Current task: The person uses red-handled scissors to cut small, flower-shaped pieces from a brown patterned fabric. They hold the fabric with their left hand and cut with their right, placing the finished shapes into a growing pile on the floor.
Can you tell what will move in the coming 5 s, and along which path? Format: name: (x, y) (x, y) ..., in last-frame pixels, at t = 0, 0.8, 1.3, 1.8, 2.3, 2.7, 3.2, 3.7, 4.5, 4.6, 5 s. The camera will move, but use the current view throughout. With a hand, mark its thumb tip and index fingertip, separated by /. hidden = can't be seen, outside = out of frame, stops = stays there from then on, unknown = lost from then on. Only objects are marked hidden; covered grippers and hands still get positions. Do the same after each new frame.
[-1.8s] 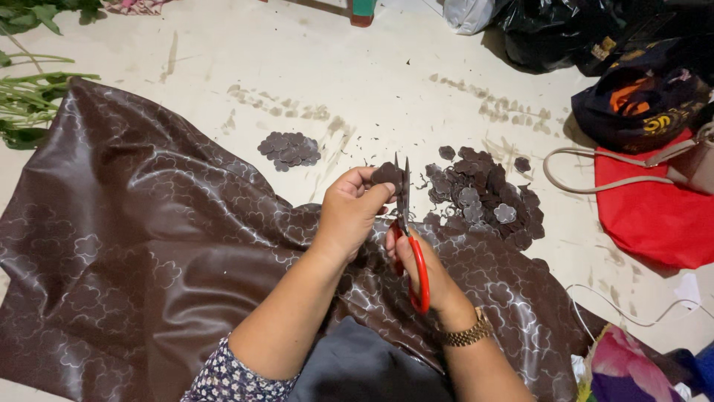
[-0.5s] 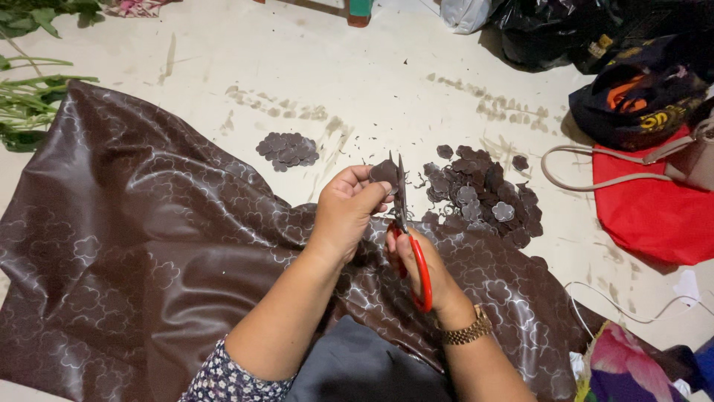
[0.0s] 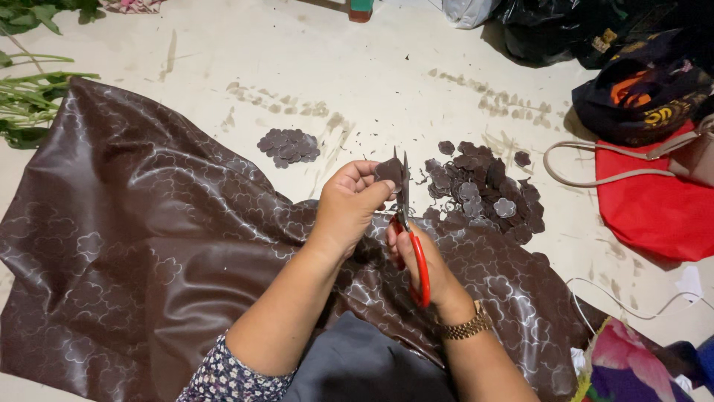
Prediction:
small brown flower-shaped fabric piece: (389, 173) (387, 173) (392, 179) (399, 185) (399, 185) (405, 185) (401, 183) (397, 182) (385, 182) (380, 182) (379, 181)
left hand: (389, 183)/(386, 170) (390, 181)/(386, 175) (395, 185)/(389, 180) (400, 191)/(397, 193) (398, 191)/(395, 194) (408, 189)/(399, 201) (402, 189)/(397, 197) (397, 186)/(394, 193) (387, 180)/(384, 184) (385, 180)/(381, 182) (385, 182)/(390, 184)
right hand: (400, 233)/(391, 246) (401, 232)/(391, 246) (404, 235)/(389, 243) (413, 234)/(389, 236) (412, 232)/(391, 236) (413, 225)/(396, 238) (410, 224)/(395, 240) (409, 223)/(393, 241) (401, 225)/(392, 248) (400, 224)/(394, 247) (394, 238)/(383, 246)

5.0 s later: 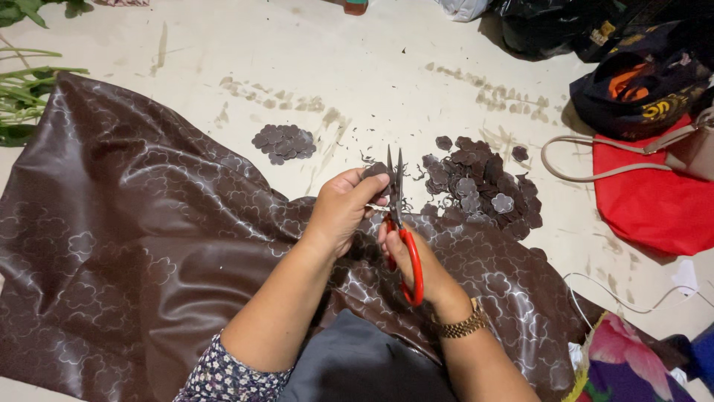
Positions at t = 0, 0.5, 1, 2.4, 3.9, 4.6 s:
left hand: (382, 178)/(387, 180) (377, 179)/(383, 181) (375, 178)/(383, 178) (382, 183)/(387, 184) (374, 192)/(380, 192) (379, 185)/(380, 197)

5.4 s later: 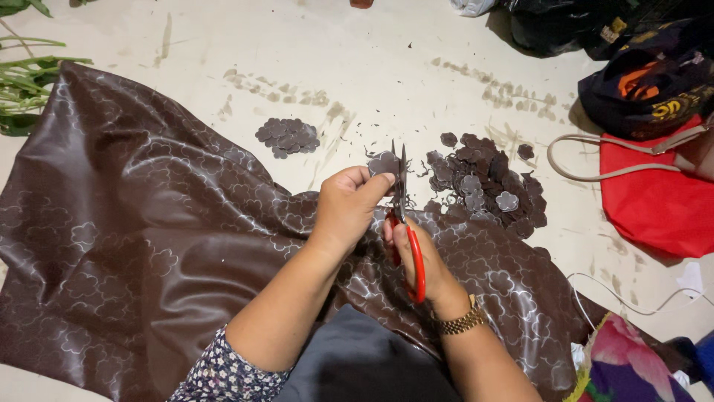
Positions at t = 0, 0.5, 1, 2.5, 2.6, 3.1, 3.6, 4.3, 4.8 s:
left hand: (387, 176)/(388, 190) (389, 180)/(386, 193) (388, 179)/(387, 189) (382, 178)/(383, 174) (384, 181)/(385, 174) (385, 181)/(386, 177) stops
right hand: (399, 227)/(387, 241) (398, 227)/(386, 238) (400, 228)/(393, 242) (393, 233)/(387, 244) (393, 234)/(384, 243) (399, 234)/(387, 244) (400, 234)/(381, 239) (400, 242)/(381, 238) (404, 236)/(389, 243)

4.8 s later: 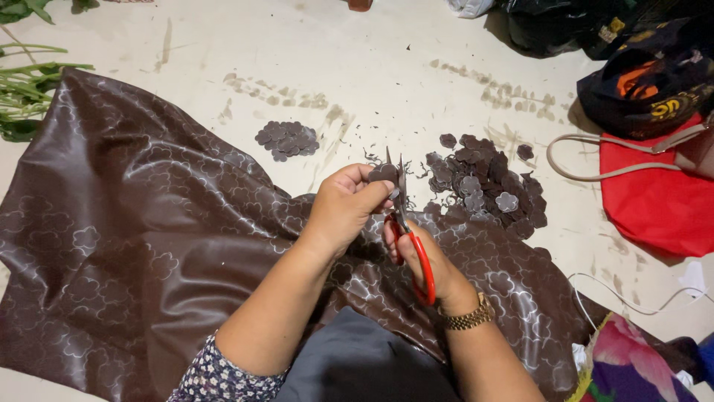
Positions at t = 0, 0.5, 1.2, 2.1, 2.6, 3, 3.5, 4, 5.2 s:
right hand: (403, 238)/(389, 245) (401, 241)/(383, 242) (402, 240)/(386, 239) (407, 225)/(392, 243) (409, 230)/(386, 244) (406, 229)/(393, 242) (404, 222)/(392, 239) (395, 222)/(389, 239) (391, 228)/(382, 243)

